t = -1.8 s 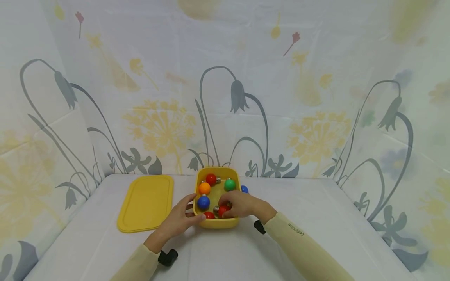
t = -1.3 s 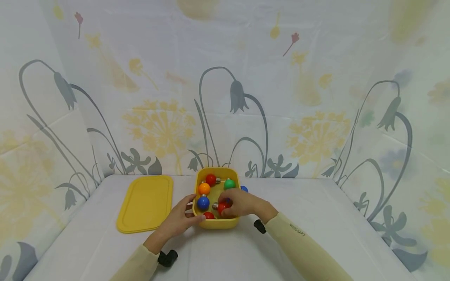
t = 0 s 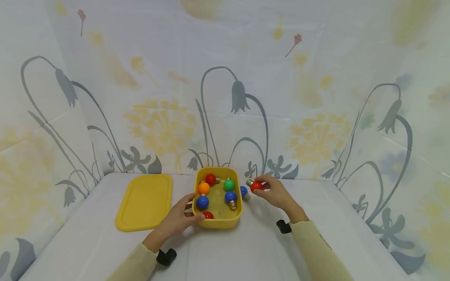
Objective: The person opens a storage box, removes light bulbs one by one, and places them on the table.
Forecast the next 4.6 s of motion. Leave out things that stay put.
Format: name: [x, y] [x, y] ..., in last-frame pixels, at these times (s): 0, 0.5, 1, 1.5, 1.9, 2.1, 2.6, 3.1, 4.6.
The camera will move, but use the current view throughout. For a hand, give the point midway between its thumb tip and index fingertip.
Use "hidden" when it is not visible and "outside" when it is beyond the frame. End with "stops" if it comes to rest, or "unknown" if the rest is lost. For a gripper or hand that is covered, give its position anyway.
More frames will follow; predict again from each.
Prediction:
right hand: [255, 186] [260, 187] [260, 189] [260, 190] [260, 190] [260, 190] [261, 188] [256, 184] [214, 199]

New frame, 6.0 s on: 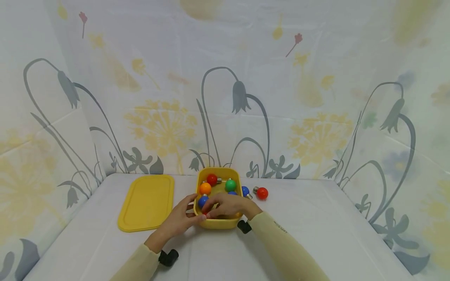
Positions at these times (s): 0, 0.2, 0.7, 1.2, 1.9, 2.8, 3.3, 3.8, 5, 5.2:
red light bulb: [209, 215] [209, 215] [209, 214] [209, 214] [210, 212] [219, 199] [244, 189] [267, 189] [277, 192] [277, 193]
right hand: [207, 214] [208, 214] [208, 214] [209, 214] [209, 209] [218, 195] [244, 186] [266, 185] [278, 188] [278, 189]

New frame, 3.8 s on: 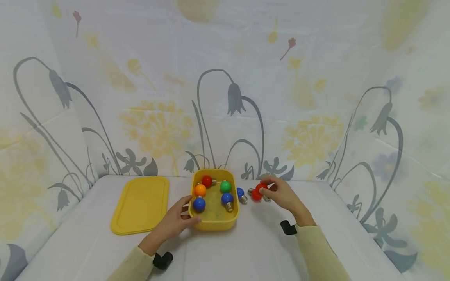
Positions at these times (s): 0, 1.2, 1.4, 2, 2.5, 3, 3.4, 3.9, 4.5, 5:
red light bulb: [262, 190] [272, 193] [272, 193] [272, 194] [274, 194] [275, 194] [279, 194] stops
right hand: [261, 186] [272, 189] [272, 190] [272, 190] [274, 189] [276, 187] [274, 185] [260, 183] [239, 186] [227, 190]

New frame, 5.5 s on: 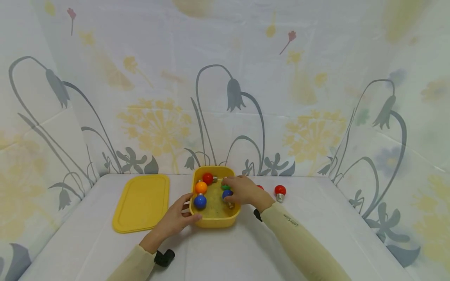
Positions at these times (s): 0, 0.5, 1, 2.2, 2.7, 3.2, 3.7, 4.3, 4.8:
blue light bulb: [227, 196] [225, 199] [223, 201] [232, 181] [264, 176] [285, 182] [293, 186] [293, 190] [293, 191]
right hand: [225, 193] [222, 196] [220, 202] [231, 181] [261, 175] [282, 180] [290, 183] [291, 187] [292, 187]

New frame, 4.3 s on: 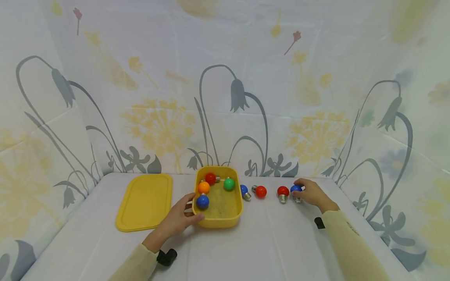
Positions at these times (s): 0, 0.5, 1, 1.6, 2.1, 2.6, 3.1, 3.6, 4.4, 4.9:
right hand: [294, 188] [295, 188] [295, 189] [294, 189] [295, 181] [281, 175] [253, 181] [228, 190] [208, 198] [205, 201]

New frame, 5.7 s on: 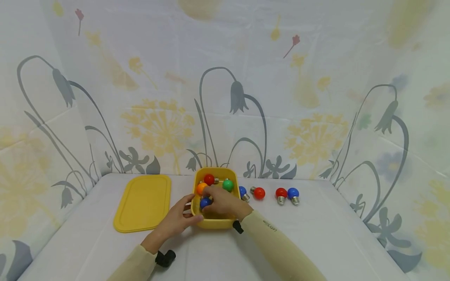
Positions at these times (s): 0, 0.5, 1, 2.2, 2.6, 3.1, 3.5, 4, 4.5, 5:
blue light bulb: [205, 204] [207, 203] [211, 199] [252, 189] [256, 196] [256, 203] [253, 206] stops
right hand: [204, 204] [205, 202] [209, 198] [252, 189] [256, 195] [255, 203] [252, 206] [252, 208] [252, 207] [255, 202]

